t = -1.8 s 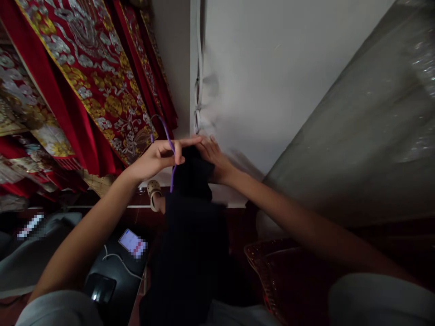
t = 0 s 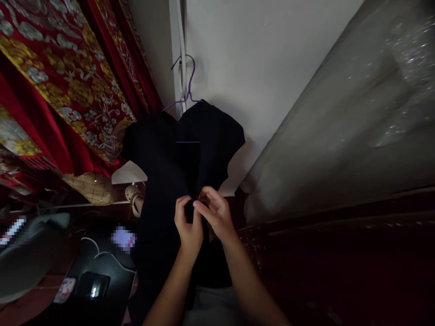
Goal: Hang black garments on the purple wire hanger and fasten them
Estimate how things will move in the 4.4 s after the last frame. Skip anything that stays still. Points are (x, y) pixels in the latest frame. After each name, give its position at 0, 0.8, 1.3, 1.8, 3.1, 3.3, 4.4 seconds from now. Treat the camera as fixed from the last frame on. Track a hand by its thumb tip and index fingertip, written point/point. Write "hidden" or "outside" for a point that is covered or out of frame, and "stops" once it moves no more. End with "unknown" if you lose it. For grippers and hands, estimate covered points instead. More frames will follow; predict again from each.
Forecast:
black short-sleeved dress: (173, 190) (180, 193) (165, 186) (184, 199) (185, 225) (180, 226) (190, 211)
left hand: (197, 209)/(195, 201) (206, 213)/(207, 220) (207, 183)/(208, 175) (183, 128)/(186, 128) (183, 155)/(184, 159) (187, 150)/(190, 157) (167, 140)/(168, 139)
right hand: (193, 203)/(198, 200) (206, 161)/(203, 165) (201, 107)/(201, 112) (187, 129)/(190, 135) (181, 189)/(178, 177) (183, 162)/(184, 166) (217, 143)/(223, 146)

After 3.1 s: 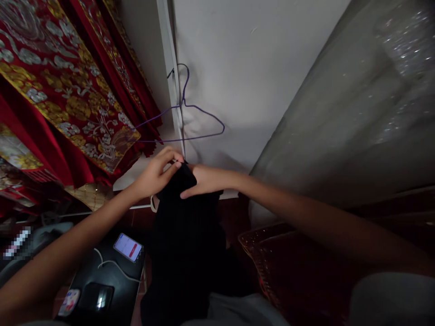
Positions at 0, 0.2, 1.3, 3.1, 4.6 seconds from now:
black short-sleeved dress: (185, 231) (180, 232) (191, 215) (206, 185) (198, 200)
purple wire hanger: (182, 113) (182, 113) (182, 113) (175, 80) hidden
left hand: (180, 161)/(181, 164) (183, 156)/(187, 162) (164, 145)/(165, 144) (166, 91)/(175, 104) (188, 192)/(183, 195)
right hand: (180, 194)/(177, 182) (180, 167)/(182, 171) (214, 145)/(220, 148) (273, 111)/(238, 111) unknown

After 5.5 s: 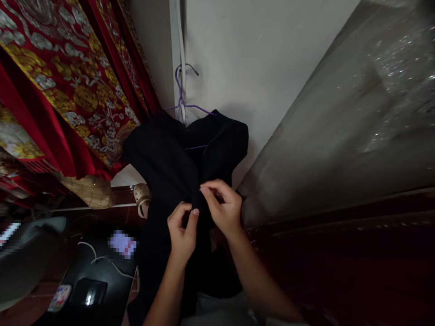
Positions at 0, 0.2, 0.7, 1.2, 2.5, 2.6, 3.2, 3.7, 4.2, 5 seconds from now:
black short-sleeved dress: (180, 190) (183, 188) (192, 195) (197, 202) (192, 202) (193, 204) (191, 207) (190, 218) (193, 218) (195, 217)
left hand: (196, 208)/(198, 216) (215, 210)/(213, 220) (173, 299)/(171, 274) outside/(242, 324) (172, 141)/(174, 131) (191, 124)/(190, 126) (137, 151)/(137, 162) (181, 151)/(193, 147) (182, 180)/(184, 179) (166, 143)/(169, 141)
right hand: (203, 184)/(200, 187) (200, 118)/(203, 126) (210, 117)/(213, 122) (199, 119)/(203, 124) (191, 134)/(197, 138) (190, 129)/(198, 134) (191, 170)/(197, 172) (181, 169)/(179, 169) (197, 134)/(209, 140) (212, 148)/(217, 150)

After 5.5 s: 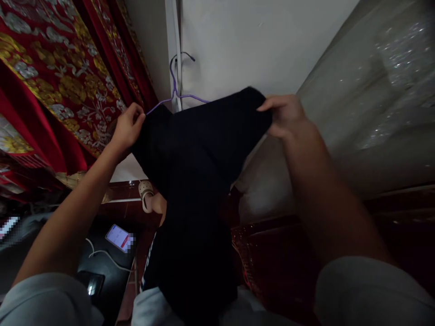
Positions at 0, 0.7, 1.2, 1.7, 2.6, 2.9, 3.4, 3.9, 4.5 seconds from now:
black short-sleeved dress: (194, 190) (198, 182) (181, 214) (183, 195) (189, 192) (191, 196) (185, 183) (180, 188) (199, 196)
purple wire hanger: (177, 97) (173, 90) (136, 134) (178, 100) (185, 95) (185, 96) stops
left hand: (145, 114)/(145, 117) (146, 121)/(147, 117) (160, 130)/(151, 137) unknown

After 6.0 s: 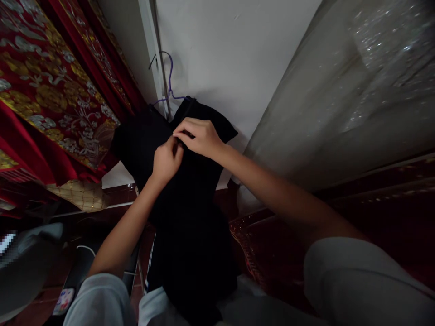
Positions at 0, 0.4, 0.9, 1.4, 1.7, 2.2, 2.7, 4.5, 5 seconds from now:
black short-sleeved dress: (185, 195) (184, 199) (184, 198) (180, 202) (186, 194) (195, 194) (180, 216) (180, 217) (184, 189)
left hand: (182, 149)/(182, 152) (177, 116)/(171, 111) (172, 103)/(169, 115) unknown
right hand: (175, 129)/(178, 133) (175, 105)/(179, 109) (176, 129)/(174, 133) (172, 167)/(172, 170) (178, 170)/(178, 172) (194, 171)/(196, 172) (186, 186)/(185, 183) (182, 145)/(190, 154) unknown

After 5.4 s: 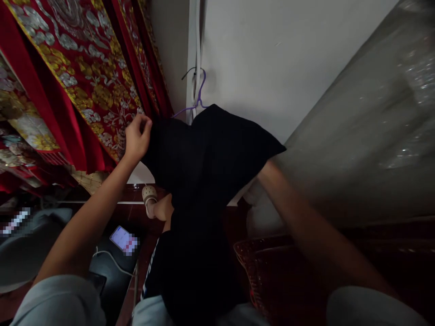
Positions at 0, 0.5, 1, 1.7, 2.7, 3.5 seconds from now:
black short-sleeved dress: (197, 190) (208, 177) (186, 220) (190, 188) (196, 191) (203, 197)
purple wire hanger: (196, 106) (226, 75) (148, 165) hidden (195, 109) (195, 109)
left hand: (154, 119)/(156, 118) (166, 102)/(164, 84) (158, 172)/(164, 178) (180, 164)/(184, 142) (191, 200)/(188, 190) (184, 129)/(184, 130)
right hand: (269, 114)/(244, 128) (294, 107)/(281, 128) (210, 167)/(204, 149) unknown

